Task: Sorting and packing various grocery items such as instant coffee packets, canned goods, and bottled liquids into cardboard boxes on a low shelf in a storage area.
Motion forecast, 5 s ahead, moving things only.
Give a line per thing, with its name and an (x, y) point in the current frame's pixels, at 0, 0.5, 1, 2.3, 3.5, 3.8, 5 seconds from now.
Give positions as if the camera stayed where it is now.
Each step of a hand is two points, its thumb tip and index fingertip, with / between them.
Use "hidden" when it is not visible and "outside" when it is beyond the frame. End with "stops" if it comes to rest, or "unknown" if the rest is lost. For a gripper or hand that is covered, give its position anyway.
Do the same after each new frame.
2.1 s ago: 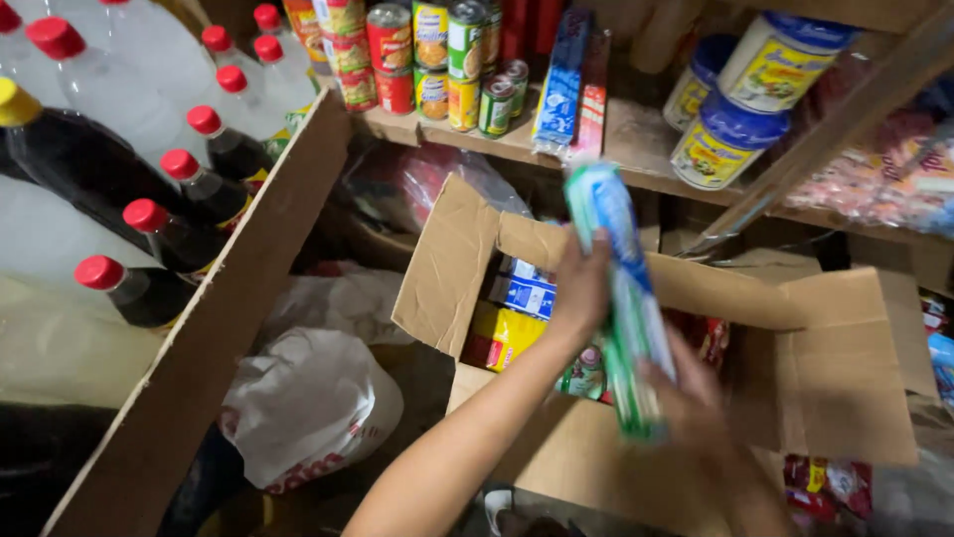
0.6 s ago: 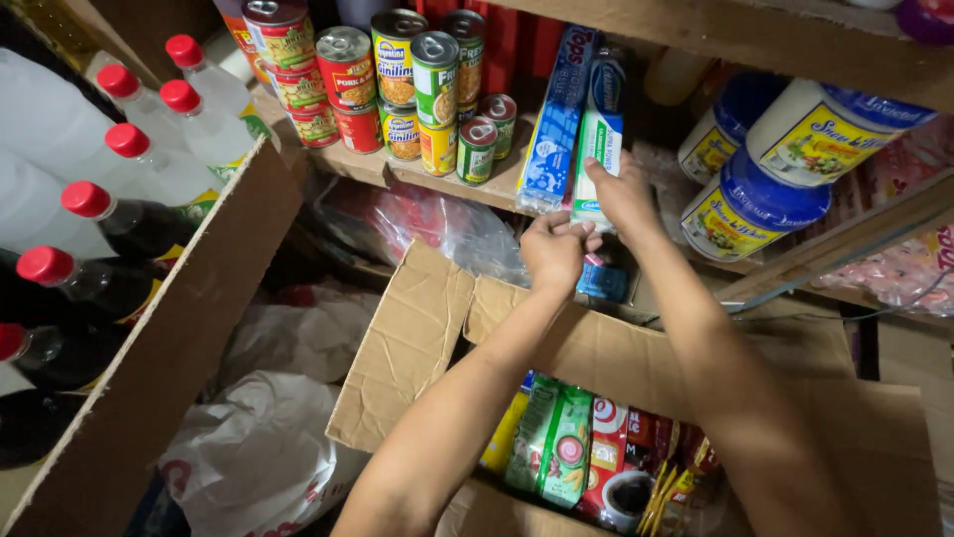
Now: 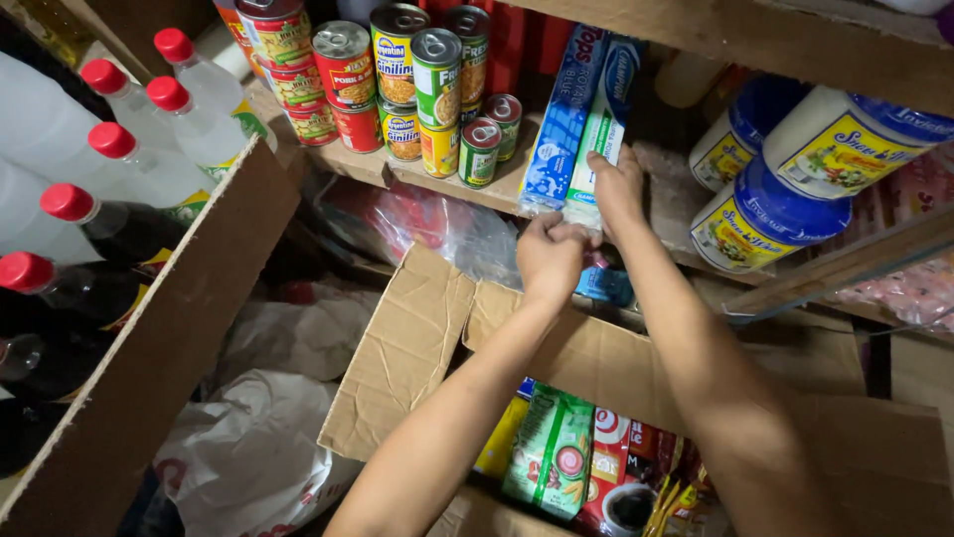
green and white long detergent bar pack: (604, 134) (603, 127) outside stops
left hand: (575, 231)/(563, 214) (558, 213)/(510, 174) (489, 312)/(487, 282) outside outside outside outside
right hand: (592, 152)/(593, 139) (591, 151)/(595, 130) (550, 251)/(569, 216) outside outside outside outside

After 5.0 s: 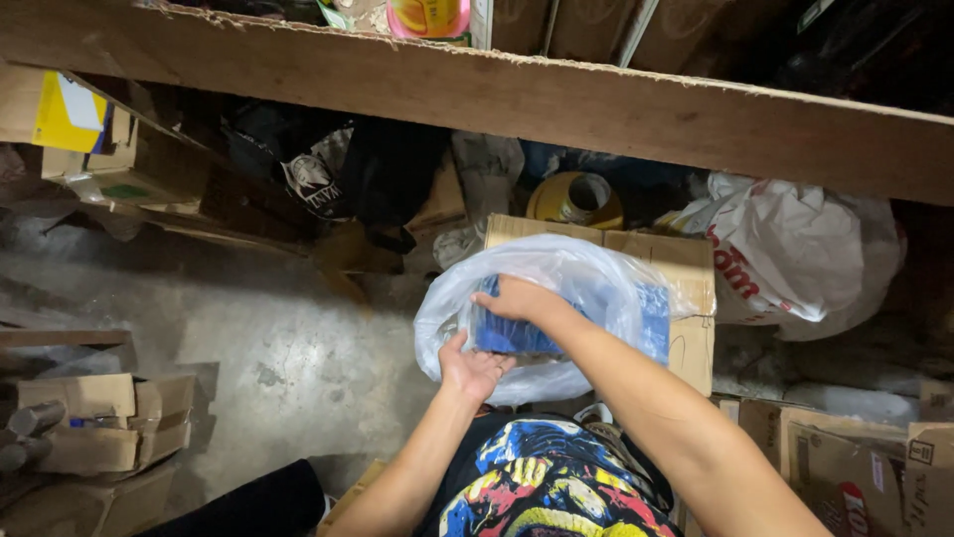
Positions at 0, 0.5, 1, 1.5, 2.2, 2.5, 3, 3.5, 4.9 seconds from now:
plastic-wrapped pack of blue soap bars: (511, 324) (480, 347) (520, 352) (789, 400) hidden hidden hidden outside hidden
left hand: (463, 327)/(496, 334) (465, 330)/(493, 322) (466, 344)/(493, 344) (648, 386)/(650, 310) outside outside outside outside outside
right hand: (472, 299)/(489, 281) (490, 363)/(486, 336) (508, 375)/(531, 309) (770, 393)/(756, 335) outside outside outside outside outside

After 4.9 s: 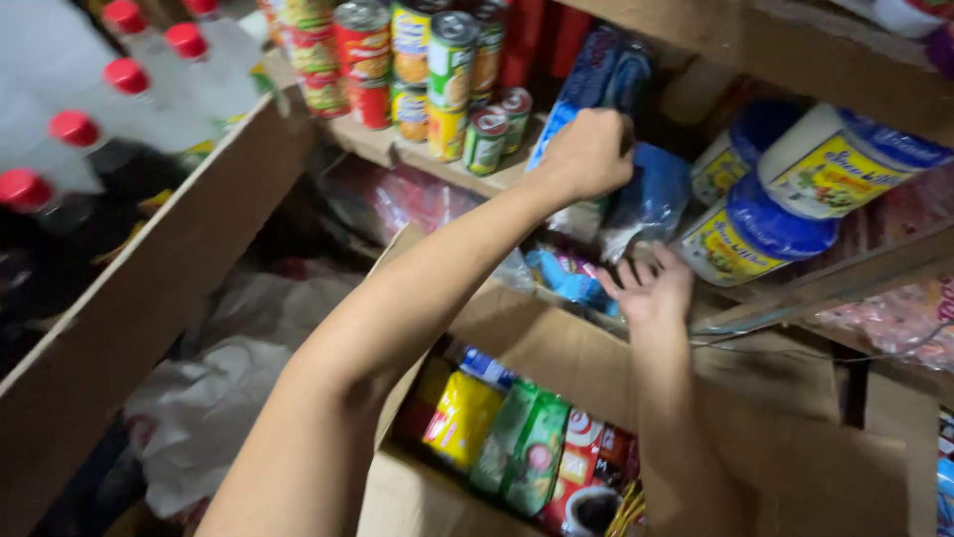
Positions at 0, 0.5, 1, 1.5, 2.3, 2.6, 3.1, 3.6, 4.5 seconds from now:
plastic-wrapped pack of blue soap bars: outside outside outside outside outside outside outside outside (712, 192)
left hand: (622, 153)/(623, 151) (402, 429)/(396, 411) outside outside outside outside outside outside (650, 154)/(698, 183)
right hand: (659, 245)/(650, 243) (503, 357)/(513, 338) outside outside outside outside outside outside (710, 239)/(711, 144)

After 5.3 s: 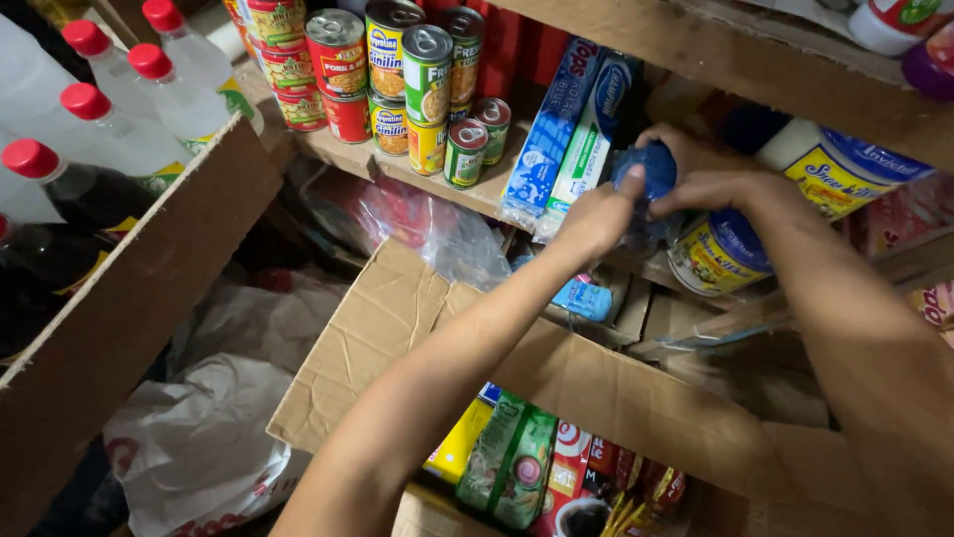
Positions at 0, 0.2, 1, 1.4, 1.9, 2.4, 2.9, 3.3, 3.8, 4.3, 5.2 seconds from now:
plastic-wrapped pack of blue soap bars: (647, 179) (644, 179) (589, 104) stops
plastic-wrapped pack of blue soap bars: hidden hidden hidden hidden hidden outside outside outside outside outside (378, 266)
left hand: (640, 166)/(626, 199) (640, 180)/(619, 198) (600, 297)/(591, 266) (269, 520)/(275, 469) outside outside outside outside outside outside (357, 319)/(338, 240)
right hand: (653, 214)/(642, 146) (647, 222)/(640, 137) (621, 294)/(636, 231) (308, 530)/(288, 476) outside outside outside outside outside outside (461, 284)/(444, 254)

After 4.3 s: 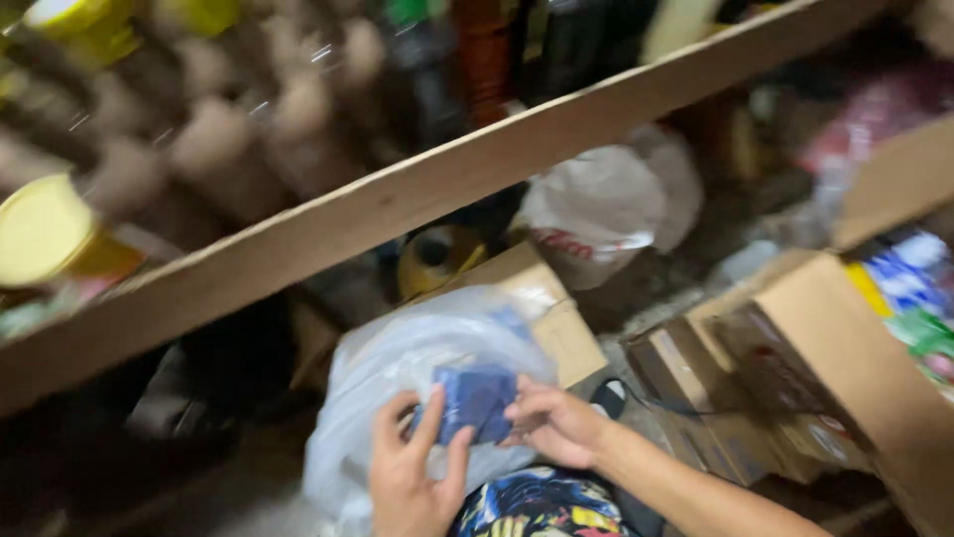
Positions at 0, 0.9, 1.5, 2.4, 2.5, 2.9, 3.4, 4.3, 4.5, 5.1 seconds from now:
plastic-wrapped pack of blue soap bars: (477, 404) outside outside outside outside outside stops
plastic-wrapped pack of blue soap bars: (504, 325) (504, 325) (504, 325) (504, 325) (504, 325) (504, 325) (504, 325) (541, 333) stops
left hand: (472, 435)/(448, 391) outside outside outside outside outside (673, 252)/(669, 233) (511, 319)/(505, 307) (521, 299)/(513, 280) (523, 293)/(526, 304)
right hand: (517, 410)/(492, 390) outside outside outside outside outside (749, 276)/(741, 232) (543, 341)/(561, 296) (542, 350)/(565, 296) (522, 345)/(549, 292)

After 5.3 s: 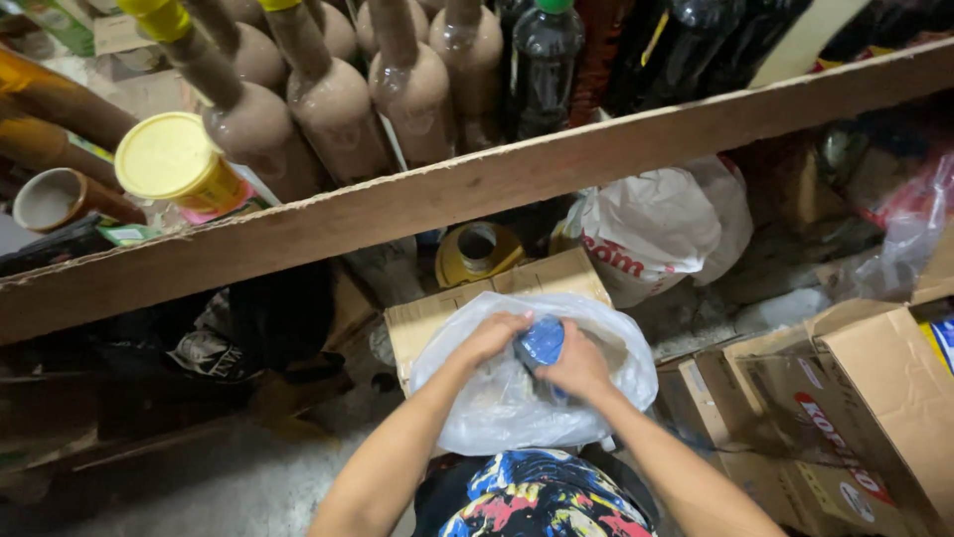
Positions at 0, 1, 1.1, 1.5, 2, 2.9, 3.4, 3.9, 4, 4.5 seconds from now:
plastic-wrapped pack of blue soap bars: (544, 346) (660, 394) (691, 401) outside outside outside outside outside stops
translucent white plastic bag: (529, 373) (520, 391) (536, 389) (909, 381) outside outside stops
left hand: (530, 313)/(528, 330) (549, 389)/(547, 372) (558, 390)/(555, 380) (874, 390)/(864, 385) (935, 412)/(927, 407) outside outside outside outside (949, 274)/(951, 251)
right hand: (538, 372)/(564, 319) (678, 415)/(644, 358) (703, 423)/(666, 364) outside/(908, 439) outside outside outside outside outside outside

